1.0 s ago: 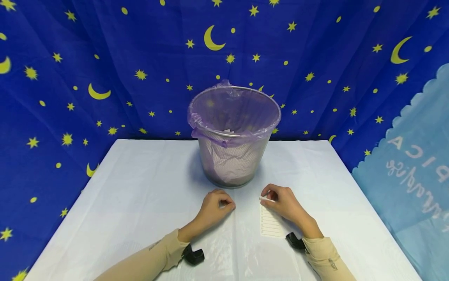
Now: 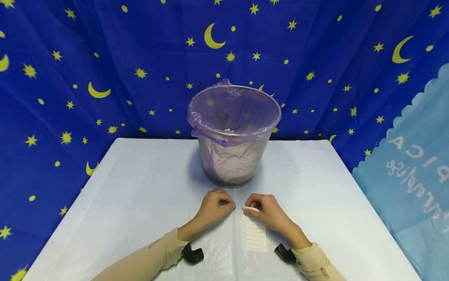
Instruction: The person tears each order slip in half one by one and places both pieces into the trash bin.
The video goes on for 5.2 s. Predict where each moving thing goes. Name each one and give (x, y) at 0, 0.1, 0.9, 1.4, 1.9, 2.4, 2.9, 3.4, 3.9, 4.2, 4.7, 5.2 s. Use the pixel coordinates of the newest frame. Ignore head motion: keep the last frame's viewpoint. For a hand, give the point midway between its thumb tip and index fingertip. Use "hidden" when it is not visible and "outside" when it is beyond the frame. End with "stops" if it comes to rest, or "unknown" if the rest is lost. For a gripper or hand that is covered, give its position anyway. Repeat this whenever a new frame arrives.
white lined paper order slip: (255, 231) (253, 230) (249, 219) (247, 217) (244, 213) (237, 209) (235, 209) (237, 212) (237, 215) (234, 211) (236, 197) (237, 190)
left hand: (233, 206) (233, 207) (239, 213) (239, 208) (237, 206) (232, 197) (232, 197) (234, 201) (234, 203) (233, 200) (236, 189) (237, 182)
right hand: (243, 210) (242, 209) (246, 198) (247, 194) (247, 192) (243, 200) (244, 205) (237, 204) (235, 204) (233, 202) (236, 191) (237, 184)

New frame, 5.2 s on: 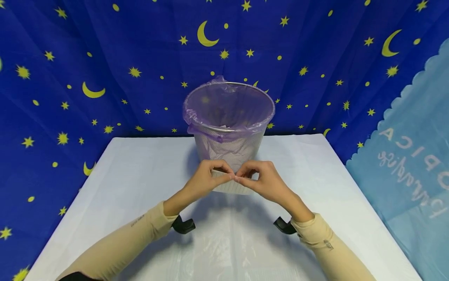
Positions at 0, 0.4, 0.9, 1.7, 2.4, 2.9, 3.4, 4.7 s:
white lined paper order slip: (233, 185) (233, 178) (234, 172) (234, 158) (238, 138) (240, 119) (241, 109) (236, 96)
left hand: (233, 177) (233, 169) (234, 162) (234, 147) (238, 124) (240, 105) (240, 93) (235, 81)
right hand: (234, 179) (234, 172) (236, 166) (237, 149) (241, 127) (244, 109) (244, 96) (238, 82)

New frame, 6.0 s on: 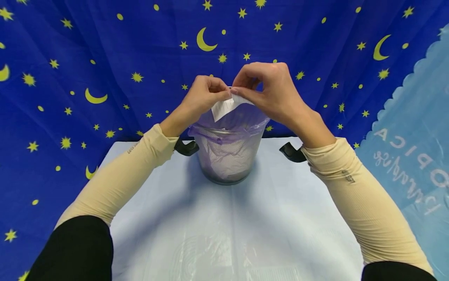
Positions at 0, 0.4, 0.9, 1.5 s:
white lined paper order slip: (229, 104) (233, 100) (219, 108) (215, 94)
left hand: (229, 94) (229, 95) (227, 93) (220, 79)
right hand: (232, 89) (237, 80) (247, 69) (255, 63)

